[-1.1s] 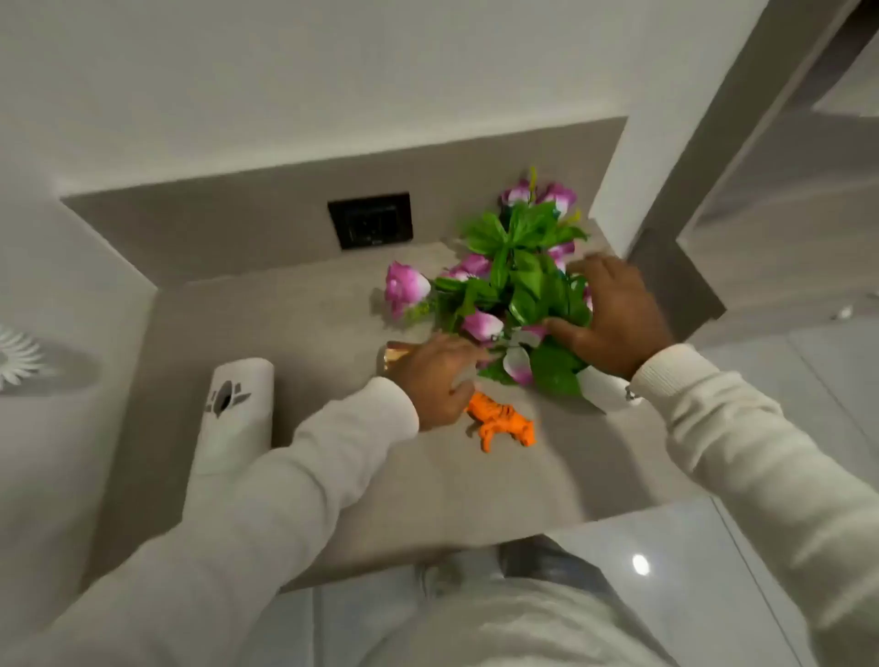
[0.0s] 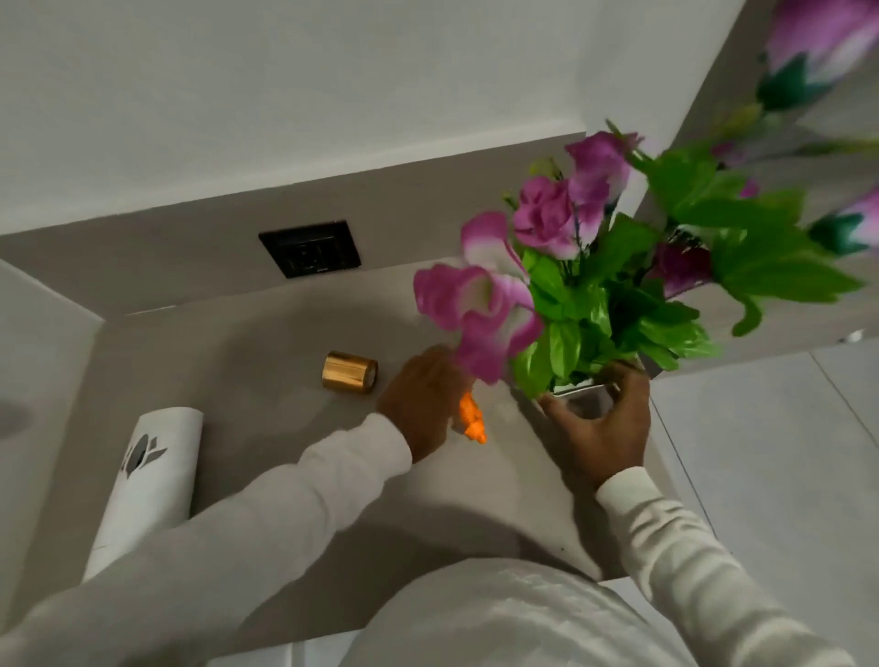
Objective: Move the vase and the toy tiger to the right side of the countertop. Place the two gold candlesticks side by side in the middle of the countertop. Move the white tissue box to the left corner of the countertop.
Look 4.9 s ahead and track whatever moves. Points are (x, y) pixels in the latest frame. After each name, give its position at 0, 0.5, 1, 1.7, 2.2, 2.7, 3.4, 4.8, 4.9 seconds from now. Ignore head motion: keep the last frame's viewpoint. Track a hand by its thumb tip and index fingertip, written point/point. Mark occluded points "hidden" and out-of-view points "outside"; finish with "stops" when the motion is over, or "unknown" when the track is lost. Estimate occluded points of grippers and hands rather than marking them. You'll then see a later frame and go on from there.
white vase with purple flowers: (597, 289) (577, 227) (557, 179) (537, 198) stops
orange toy tiger: (470, 414) (468, 354) (463, 299) (463, 289) stops
gold candle holder: (349, 373) (349, 373) (353, 374) (359, 376) (374, 387) (369, 301) (357, 283) stops
gold candle holder: hidden (242, 486) (250, 493) (261, 503) (274, 430) (293, 307) (294, 292) stops
white tissue box with leaf emblem: (146, 488) (146, 488) (146, 488) (146, 488) (146, 488) (146, 488) (169, 492) (88, 312) (77, 305)
left hand: (450, 406)/(458, 375) (462, 324)/(455, 319) (457, 271)/(444, 269) (267, 506)/(256, 468) (305, 448)/(267, 407) (316, 321)/(288, 301) (199, 457)/(137, 428) (133, 326)/(77, 348) (125, 321)/(67, 342)
right hand: (540, 391)/(595, 367) (536, 315)/(568, 294) (524, 268)/(570, 247) (319, 412)/(340, 380) (325, 418)/(355, 375) (339, 320)/(365, 290) (249, 454)/(263, 398) (210, 439)/(215, 379) (211, 436)/(220, 381)

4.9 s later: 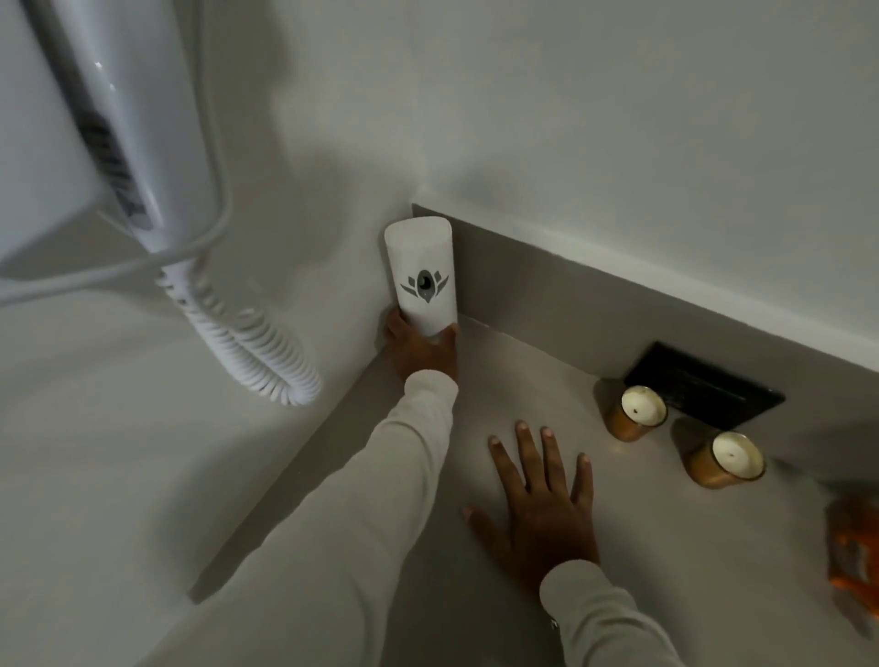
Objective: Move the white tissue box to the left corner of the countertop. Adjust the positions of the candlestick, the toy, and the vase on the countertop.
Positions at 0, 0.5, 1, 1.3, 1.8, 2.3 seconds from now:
left hand: (459, 327)/(404, 314) (496, 410)/(470, 373) (645, 431)/(623, 385) (631, 427)/(614, 385) outside/(876, 564) outside
right hand: (468, 504)/(497, 441) (542, 491)/(575, 453) (696, 463)/(739, 461) (693, 454)/(751, 445) outside outside

